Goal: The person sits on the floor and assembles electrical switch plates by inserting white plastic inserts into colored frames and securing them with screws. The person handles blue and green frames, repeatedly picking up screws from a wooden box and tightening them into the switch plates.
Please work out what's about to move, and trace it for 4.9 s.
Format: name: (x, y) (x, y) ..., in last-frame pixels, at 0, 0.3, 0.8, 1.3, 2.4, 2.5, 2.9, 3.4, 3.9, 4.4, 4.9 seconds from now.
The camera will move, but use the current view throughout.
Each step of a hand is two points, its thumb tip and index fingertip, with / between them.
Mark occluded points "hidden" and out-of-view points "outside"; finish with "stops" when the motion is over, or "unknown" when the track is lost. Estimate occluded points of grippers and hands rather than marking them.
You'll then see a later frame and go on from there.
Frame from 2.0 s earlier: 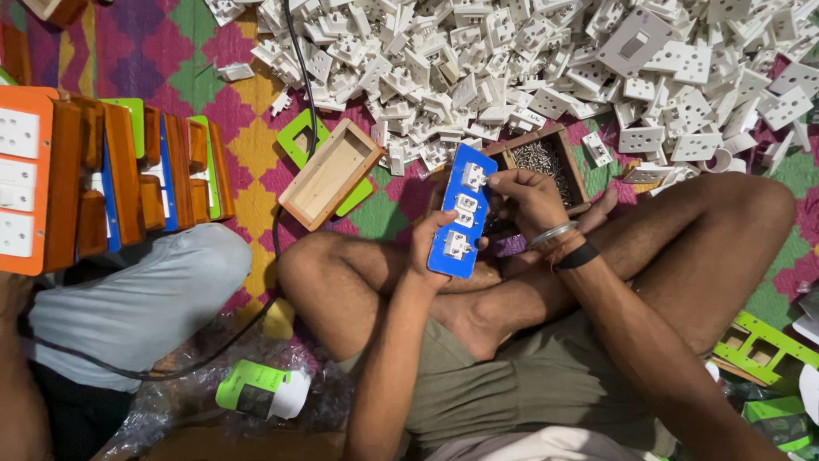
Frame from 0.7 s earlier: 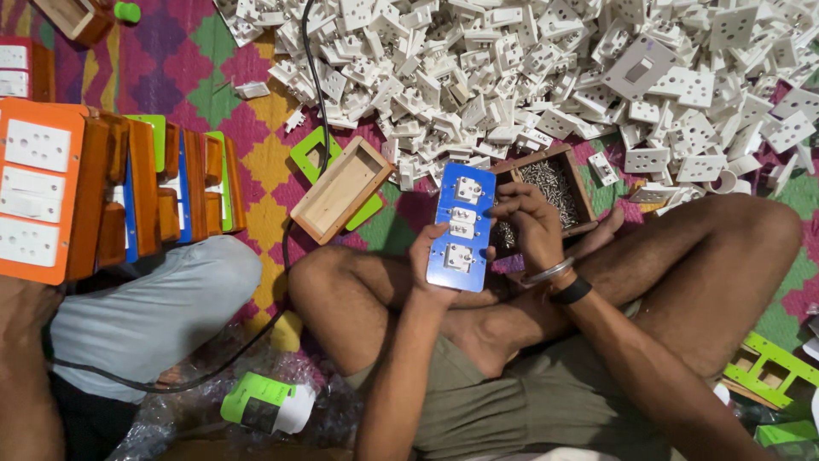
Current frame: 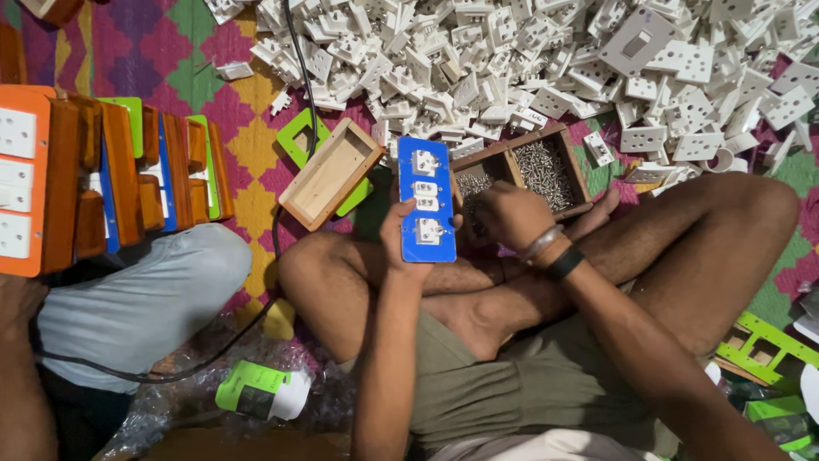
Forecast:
blue switch plate with white inserts: (426, 200) (440, 201) (467, 211) (475, 217) (477, 223) (477, 223) (476, 223) (487, 215) (507, 208) (500, 217) (501, 254)
left hand: (409, 202)/(424, 174) (427, 204)/(440, 179) (464, 217)/(457, 173) (476, 225)/(471, 179) (481, 232)/(480, 186) (481, 232)/(481, 186) (478, 227)/(477, 183) (492, 217)/(492, 173) (508, 212)/(512, 167) (499, 222)/(508, 169) (502, 274)/(514, 211)
right hand: (483, 213)/(480, 205) (477, 215)/(474, 211) (503, 185)/(505, 179) (508, 183)/(510, 178) (507, 190)/(505, 183) (506, 191)/(505, 181) (503, 187)/(504, 179) (508, 173)/(514, 170) (538, 150)/(545, 142) (533, 164)/(538, 153) (534, 207)/(548, 196)

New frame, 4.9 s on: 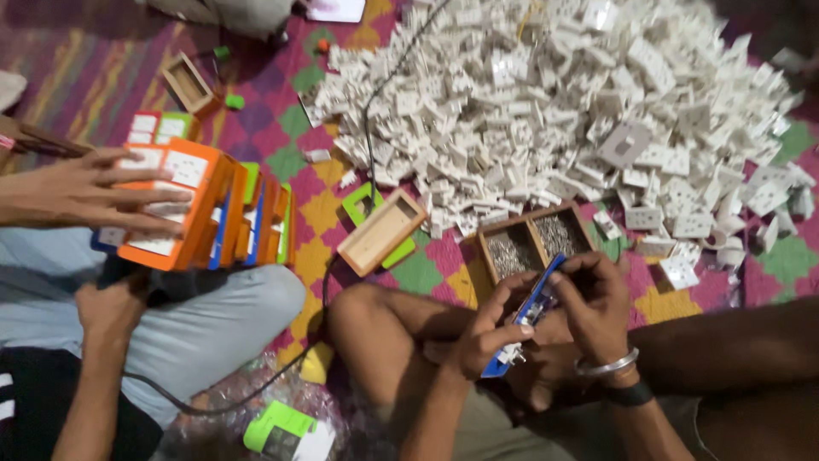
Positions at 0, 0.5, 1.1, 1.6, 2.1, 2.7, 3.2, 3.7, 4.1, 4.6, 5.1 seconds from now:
blue switch plate with white inserts: (526, 315) (519, 312) (474, 317) (374, 238) (386, 229) (113, 166) (105, 167) (74, 194) stops
wooden switch box: (383, 232) (383, 232) (383, 232) (379, 246) (390, 241) (141, 174) (132, 170) (125, 189) stops
green three-slot frame: (376, 223) (376, 223) (376, 223) (376, 223) (376, 223) (376, 223) (376, 223) (354, 229) (408, 277) (380, 229) (368, 248)
wooden switch box: hidden hidden hidden hidden hidden (382, 239) (382, 239) (349, 239) (419, 277) (381, 237) (365, 258)
left hand: (528, 332)/(536, 277) (523, 328)/(517, 278) (452, 298)/(488, 311) (381, 279)/(349, 221) (400, 262)/(360, 222) (151, 194)/(92, 168) (140, 167)/(72, 141) (385, 251)/(328, 237) (417, 312)/(392, 274) (381, 272)/(342, 236) (333, 281)/(335, 236)
right hand: (554, 276)/(567, 267) (533, 275)/(545, 265) (564, 256)/(552, 259) (547, 250)/(543, 256) (553, 245)/(549, 250) (563, 244)/(558, 250) (555, 251)/(553, 254) (518, 258)/(514, 264) (468, 286)/(462, 268) (477, 286)/(471, 269) (484, 277)/(487, 267)

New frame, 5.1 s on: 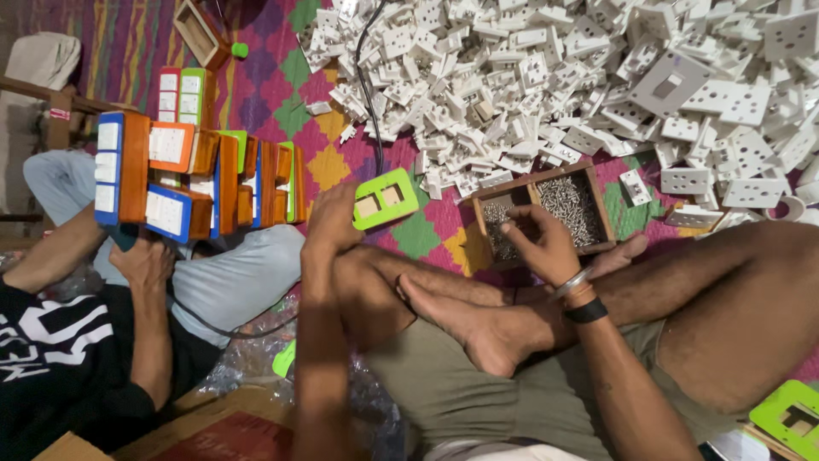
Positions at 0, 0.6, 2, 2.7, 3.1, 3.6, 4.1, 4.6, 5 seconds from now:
green three-slot frame: (381, 200) (397, 201) (503, 230) (505, 221) (510, 219) (554, 220) (505, 195) (529, 202) (535, 205)
white socket insert: hidden hidden hidden hidden (745, 91) (527, 236) (489, 220) (511, 222) (514, 223)
left hand: (360, 226)/(358, 182) (387, 233)/(379, 192) (442, 222)/(480, 207) (452, 212)/(485, 198) (461, 210)/(493, 194) (496, 216)/(533, 200) (481, 215)/(480, 187) (493, 209)/(507, 187) (498, 211)/(512, 189)
right hand: (505, 228)/(512, 216) (499, 236)/(507, 219) (553, 213)/(545, 205) (749, 95)/(799, 82) (738, 97)/(780, 68) (532, 247)/(544, 226) (601, 201)/(615, 189) (604, 207)/(603, 203) (551, 245)/(546, 236)

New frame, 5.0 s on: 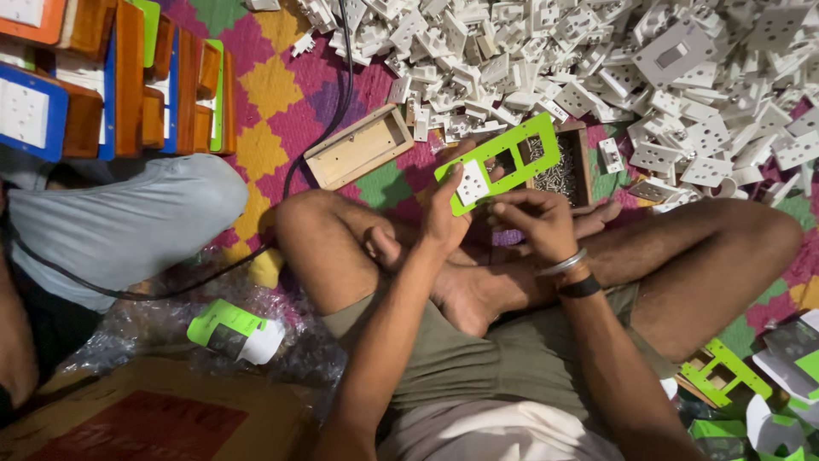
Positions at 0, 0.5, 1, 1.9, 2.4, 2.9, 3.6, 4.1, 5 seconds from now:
green three-slot frame: (498, 164) (500, 168) (495, 163) (491, 166) (507, 175) (521, 183) (527, 180) (526, 166) (464, 116)
white socket insert: (471, 182) (474, 188) (469, 186) (467, 184) (481, 191) (489, 199) (495, 206) (493, 184) (443, 154)
left hand: (458, 167)/(471, 145) (465, 174)/(476, 153) (452, 171)/(468, 151) (448, 167)/(466, 148) (462, 171)/(484, 154) (478, 178)/(499, 163) (491, 190)/(511, 172) (462, 176)/(445, 139) (436, 173)/(427, 155)
right hand: (504, 207)/(499, 198) (484, 207)/(482, 202) (483, 203)/(496, 212) (552, 183)/(552, 176) (538, 186)/(549, 183) (501, 201)/(506, 192) (502, 189)/(513, 190) (559, 165)/(553, 165) (494, 204)/(503, 197)

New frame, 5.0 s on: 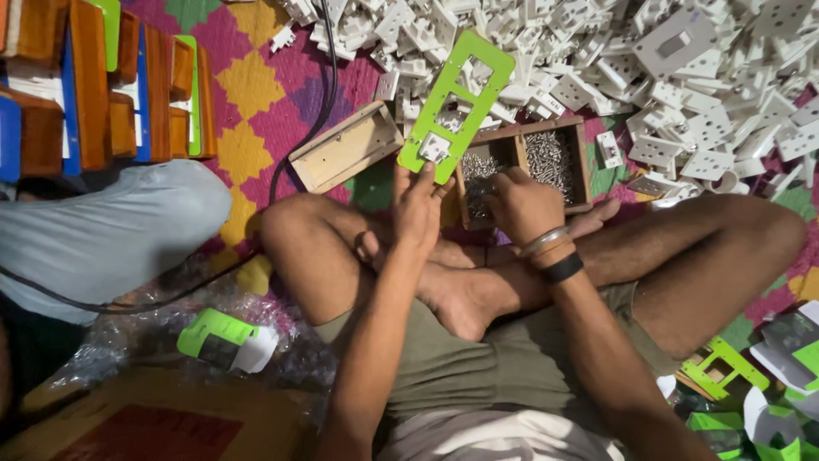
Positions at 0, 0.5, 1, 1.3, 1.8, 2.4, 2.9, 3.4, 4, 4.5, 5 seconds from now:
green three-slot frame: (456, 106) (479, 117) (491, 121) (495, 127) (492, 124) (493, 125) (490, 126) (491, 123) (492, 124) (482, 123) (472, 122)
white socket insert: (435, 147) (456, 153) (467, 156) (469, 160) (469, 160) (470, 160) (466, 159) (467, 159) (467, 159) (458, 159) (451, 156)
left hand: (428, 167)/(419, 148) (452, 170)/(443, 150) (461, 174)/(455, 158) (466, 178)/(458, 159) (466, 177)/(457, 162) (466, 178)/(460, 167) (464, 177)/(455, 159) (462, 178)/(452, 160) (464, 180)/(453, 161) (457, 178)/(448, 163) (451, 175)/(442, 160)
right hand: (489, 198)/(498, 190) (483, 200)/(481, 196) (491, 173)/(489, 172) (490, 170)/(487, 170) (490, 171)/(489, 171) (490, 172)/(489, 171) (485, 172)/(489, 169) (483, 174)/(488, 170) (482, 174)/(490, 171) (472, 187)/(482, 155) (483, 198)/(474, 178)

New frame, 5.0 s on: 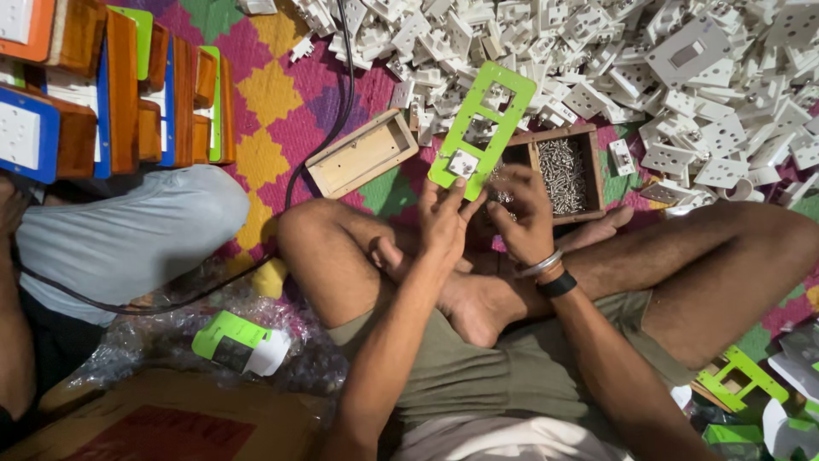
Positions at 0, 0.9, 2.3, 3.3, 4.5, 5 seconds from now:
green three-slot frame: (482, 131) (482, 130) (536, 154) (543, 160) (510, 167) (472, 152)
white socket insert: (462, 164) (464, 162) (504, 186) (509, 191) (475, 195) (454, 188)
left hand: (461, 183)/(452, 168) (461, 179)/(453, 161) (491, 202)/(494, 168) (496, 202)/(501, 174) (499, 209)/(462, 152) (489, 195)/(442, 156)
right hand: (494, 206)/(485, 186) (489, 207)/(488, 199) (510, 181)/(519, 178) (527, 174)/(537, 177) (645, 125)/(654, 119) (596, 121)/(606, 110)

